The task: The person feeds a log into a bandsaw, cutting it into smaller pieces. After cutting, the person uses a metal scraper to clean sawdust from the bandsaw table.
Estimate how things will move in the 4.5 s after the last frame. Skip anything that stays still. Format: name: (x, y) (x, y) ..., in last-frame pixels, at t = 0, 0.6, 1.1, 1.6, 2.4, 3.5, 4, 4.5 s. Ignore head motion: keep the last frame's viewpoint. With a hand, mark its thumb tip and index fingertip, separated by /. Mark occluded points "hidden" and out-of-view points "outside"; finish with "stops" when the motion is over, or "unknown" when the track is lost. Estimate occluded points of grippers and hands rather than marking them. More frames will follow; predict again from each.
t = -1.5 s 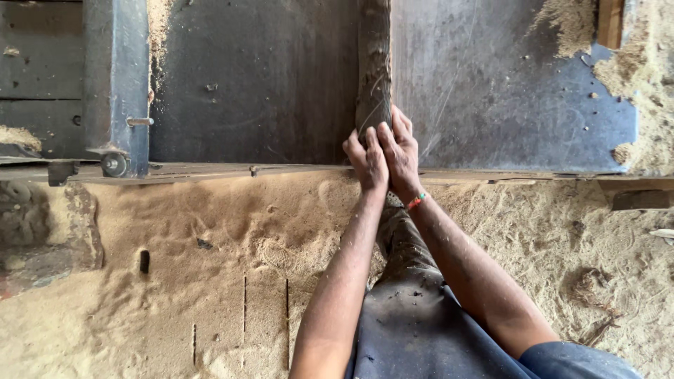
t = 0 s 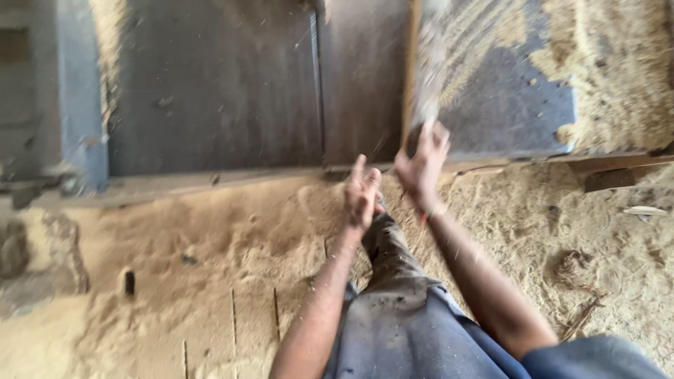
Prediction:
sawn wood slab with rough grey bark: (425, 65) (318, 94) (313, 66) (312, 17) (315, 69) hidden hidden hidden
left hand: (376, 174)/(361, 161) (324, 180)/(328, 168) (337, 149)/(306, 134) (333, 72)/(302, 61) outside (75, 303)/(83, 302) outside outside
right hand: (407, 151)/(431, 116) (325, 164)/(343, 133) (312, 133)/(334, 94) (302, 64)/(328, 27) (344, 183)/(346, 142) outside outside outside

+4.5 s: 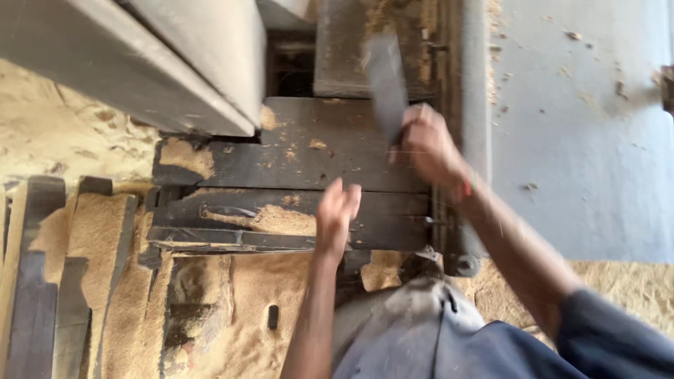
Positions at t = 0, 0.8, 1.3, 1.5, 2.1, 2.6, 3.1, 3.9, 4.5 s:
flat rectangular metal scraper: (388, 89) (451, 190) (442, 107) (446, 95) (440, 46) (438, 46) (437, 47) hidden hidden
left hand: (357, 197)/(341, 183) (421, 180)/(444, 161) (443, 127)/(442, 107) (442, 120)/(446, 100) (452, 84)/(452, 58) (446, 84)/(445, 68) (450, 74)/(451, 67) (443, 48)/(456, 52) (442, 100)/(451, 84)
right hand: (402, 141)/(406, 130) (464, 190)/(454, 194) (450, 116)/(458, 116) (457, 102)/(463, 102) (450, 57)/(455, 50) (451, 55)/(451, 50) (451, 63)/(449, 57) (447, 56)/(449, 51) (432, 85)/(436, 83)

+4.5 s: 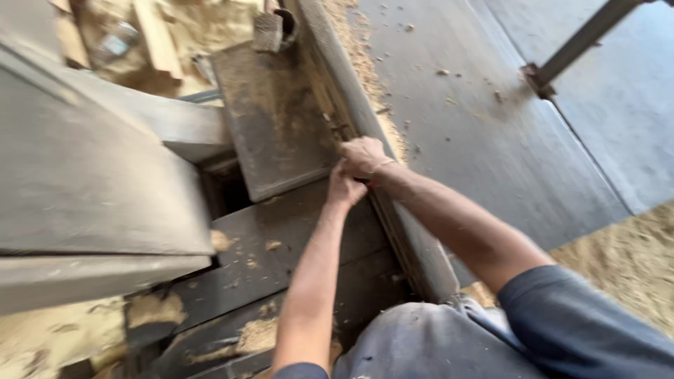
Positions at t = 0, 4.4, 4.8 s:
right hand: (347, 160)/(350, 156) (414, 261)/(426, 216) (522, 204)/(503, 200)

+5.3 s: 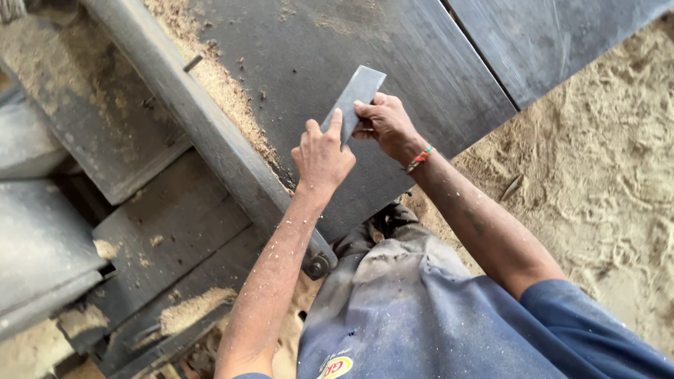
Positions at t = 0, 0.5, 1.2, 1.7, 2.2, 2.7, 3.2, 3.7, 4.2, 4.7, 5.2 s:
flat rectangular metal scraper: (351, 105) (341, 34) outside outside outside outside outside (382, 26) (388, 100) (323, 78) (259, 57)
left hand: (341, 151)/(333, 110) (334, 67)/(323, 42) outside outside outside outside outside (376, 64)/(365, 40) (251, 146)/(191, 131) (241, 149)/(190, 132) (233, 151)/(199, 137)
right hand: (357, 103)/(353, 108) (342, 46)/(340, 42) outside outside outside outside outside (369, 42)/(374, 44) (375, 109)/(392, 94) (280, 18)/(282, 10) (264, 49)/(256, 44)

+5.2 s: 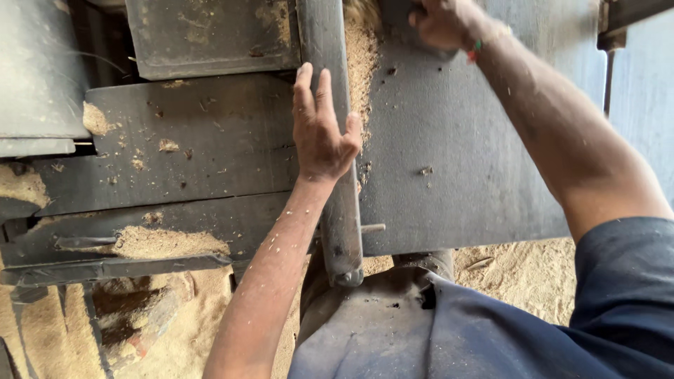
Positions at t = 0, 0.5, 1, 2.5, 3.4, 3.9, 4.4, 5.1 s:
flat rectangular metal scraper: (405, 23) (408, 145) (419, 223) outside outside outside outside outside
left hand: (348, 112)/(320, 72) (381, 127)/(368, 89) (400, 194)/(389, 163) (364, 188)/(362, 172) (529, 197)/(527, 179) outside outside outside
right hand: (419, 19)/(412, 7) (417, 148)/(409, 130) (423, 222)/(411, 213) outside outside outside unknown

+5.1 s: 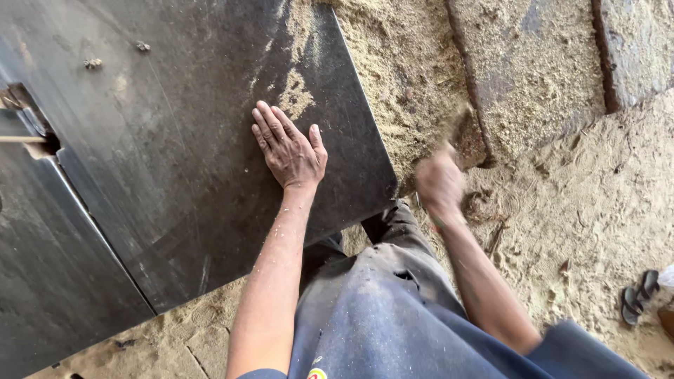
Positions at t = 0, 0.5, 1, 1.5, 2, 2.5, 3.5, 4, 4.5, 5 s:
flat rectangular metal scraper: (448, 147) (441, 184) (434, 135) (422, 210) (405, 230) (403, 237) (398, 244) stops
right hand: (435, 157)/(440, 146) (452, 187)/(453, 184) (438, 133)/(433, 130) (435, 217)/(428, 198) (413, 232)/(399, 220) (411, 239)/(397, 229) (402, 244)/(394, 232) (401, 250)/(392, 240) (399, 248)/(390, 240) (399, 255)/(389, 242)

